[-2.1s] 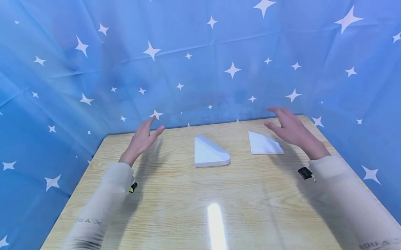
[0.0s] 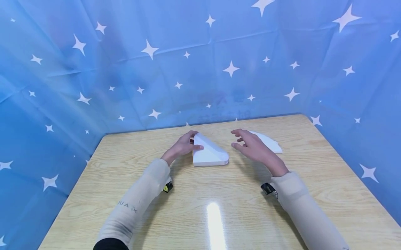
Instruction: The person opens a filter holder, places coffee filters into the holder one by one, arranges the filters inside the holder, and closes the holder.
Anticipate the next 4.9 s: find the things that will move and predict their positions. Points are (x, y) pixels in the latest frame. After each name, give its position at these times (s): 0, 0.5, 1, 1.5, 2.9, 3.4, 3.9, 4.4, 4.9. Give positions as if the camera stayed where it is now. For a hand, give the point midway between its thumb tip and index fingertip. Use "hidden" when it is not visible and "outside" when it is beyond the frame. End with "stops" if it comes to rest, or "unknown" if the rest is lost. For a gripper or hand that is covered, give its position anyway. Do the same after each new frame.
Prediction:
white triangular filter holder with translucent hinged lid: (207, 152) (208, 152) (207, 152) (207, 152) (207, 155) (206, 157) (206, 159) stops
left hand: (206, 139) (205, 139) (205, 139) (205, 138) (205, 144) (206, 148) (206, 152) (207, 156) (207, 161)
right hand: (236, 138) (236, 138) (235, 138) (234, 138) (215, 144) (210, 146) (210, 153) (211, 155) (211, 158)

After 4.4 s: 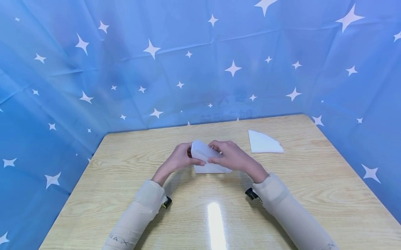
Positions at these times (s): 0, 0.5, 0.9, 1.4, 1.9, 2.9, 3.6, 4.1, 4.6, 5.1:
right hand: (212, 155) (212, 157) (212, 158) (212, 158) (205, 152) stops

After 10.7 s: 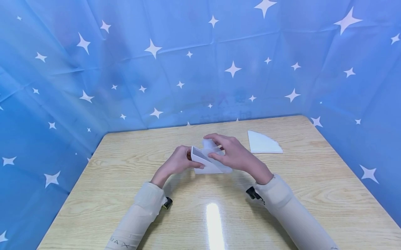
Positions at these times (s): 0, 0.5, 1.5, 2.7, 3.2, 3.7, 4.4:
right hand: (211, 147) (212, 147) (214, 145) (215, 145) (216, 145) (218, 145) (220, 145)

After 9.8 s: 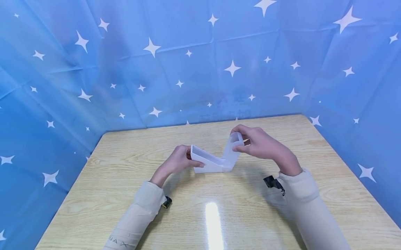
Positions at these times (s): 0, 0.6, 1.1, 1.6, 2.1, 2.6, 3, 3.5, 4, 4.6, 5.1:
right hand: (237, 143) (240, 144) (242, 144) (244, 143) (245, 144) (247, 145) (249, 146) (251, 146) (253, 147) stops

